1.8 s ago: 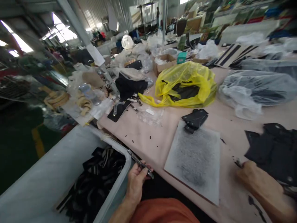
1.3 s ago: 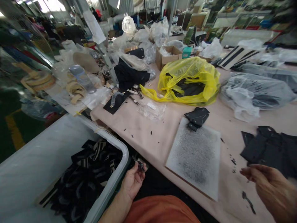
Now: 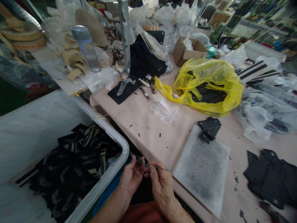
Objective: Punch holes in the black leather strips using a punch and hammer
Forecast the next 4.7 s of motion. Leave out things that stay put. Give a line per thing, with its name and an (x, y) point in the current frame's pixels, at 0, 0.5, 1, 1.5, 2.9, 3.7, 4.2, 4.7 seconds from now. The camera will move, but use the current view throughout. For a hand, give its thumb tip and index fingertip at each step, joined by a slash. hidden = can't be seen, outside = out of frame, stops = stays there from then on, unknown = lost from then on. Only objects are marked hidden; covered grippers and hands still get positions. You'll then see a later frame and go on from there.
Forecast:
metal hole punch: (141, 162) (141, 161) (142, 164) (135, 161) (138, 158) (134, 166) (132, 166) (126, 165)
thin metal needle: (159, 168) (153, 168) (155, 172) (156, 182) (163, 173) (163, 170) (160, 170) (157, 170)
left hand: (136, 157)/(138, 158) (136, 158)/(139, 158) (140, 158)/(140, 160) (136, 164)/(138, 157) (144, 163)/(141, 154) (147, 171)/(143, 162) (145, 171)/(140, 163) (141, 169)/(135, 162)
right hand: (151, 167)/(146, 166) (148, 167)/(143, 164) (152, 170)/(149, 169) (152, 182)/(149, 180) (157, 171)/(157, 174) stops

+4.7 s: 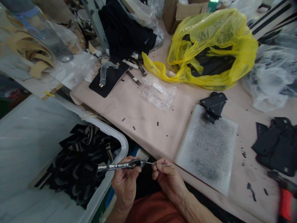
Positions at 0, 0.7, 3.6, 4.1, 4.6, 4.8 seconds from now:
metal hole punch: (122, 166) (125, 165) hidden outside outside outside

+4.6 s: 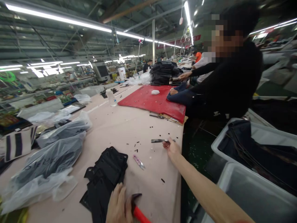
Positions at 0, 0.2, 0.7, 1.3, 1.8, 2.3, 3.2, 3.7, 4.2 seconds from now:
metal hole punch: (160, 141) (161, 148) (162, 151) (167, 156) (168, 153) (169, 151) (170, 155) (170, 153) (169, 152)
left hand: (127, 197)/(126, 188) (138, 169)/(139, 162) (135, 157)/(137, 158) (151, 138)/(150, 136) (155, 129)/(153, 125) (169, 121)/(169, 122) (170, 143)/(167, 134) (173, 128)/(173, 127) (158, 153)/(159, 143)
right hand: (170, 136)/(168, 139) (167, 141)/(166, 145) (168, 144)/(165, 147) (171, 143)/(167, 151) unknown

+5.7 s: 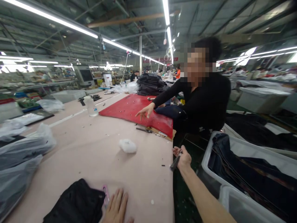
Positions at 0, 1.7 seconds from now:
metal hole punch: (177, 160) (155, 149)
right hand: (181, 144)/(179, 152) (149, 135)/(151, 141)

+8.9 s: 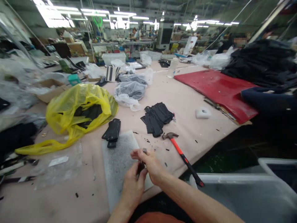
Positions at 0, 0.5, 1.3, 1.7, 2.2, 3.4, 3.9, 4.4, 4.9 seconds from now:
metal hole punch: (141, 164) (124, 173) (115, 169) (116, 169) (116, 168) (115, 169) (116, 169) (120, 149) (123, 143)
small stack of black leather strips: (112, 132) (112, 132) (113, 139) (118, 134) (119, 129) (114, 141) (113, 135) stops
left hand: (146, 169)/(148, 163) (132, 177)/(133, 168) (121, 171)/(121, 169) (120, 171)/(121, 170) (120, 170)/(121, 169) (119, 170)/(121, 167) (121, 172)/(121, 167) (126, 153)/(125, 149) (127, 146)/(127, 143)
right hand: (138, 148)/(134, 153) (115, 149)/(113, 161) (113, 135)/(105, 136) (123, 133)/(117, 131) (115, 128)/(114, 126) (113, 138)/(117, 140) (138, 159)/(136, 153) (134, 161)/(135, 153) (132, 157)/(133, 147)

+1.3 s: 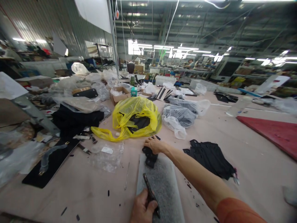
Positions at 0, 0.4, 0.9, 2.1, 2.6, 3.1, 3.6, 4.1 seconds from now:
metal hole punch: (151, 194) (151, 194) (152, 193) (151, 194) (151, 195) (162, 175) (164, 169) (160, 167)
small stack of black leather strips: (150, 155) (157, 153) (161, 149) (153, 159) (154, 153) stops
single black leather strip: hidden hidden hidden hidden (172, 211) (172, 212) (172, 211) (168, 199)
left hand: (158, 203)/(155, 199) (156, 202)/(155, 200) (157, 201)/(156, 198) (156, 201)/(157, 197) (157, 203)/(156, 197) (168, 184)/(167, 179) (168, 175)/(168, 171) (165, 173)/(165, 170)
right hand: (153, 152)/(145, 148) (163, 155)/(156, 149) (159, 147)/(157, 144) (156, 157)/(158, 161) (177, 202)/(175, 190) (172, 201)/(172, 190) (171, 193)/(173, 181) (163, 210)/(168, 186)

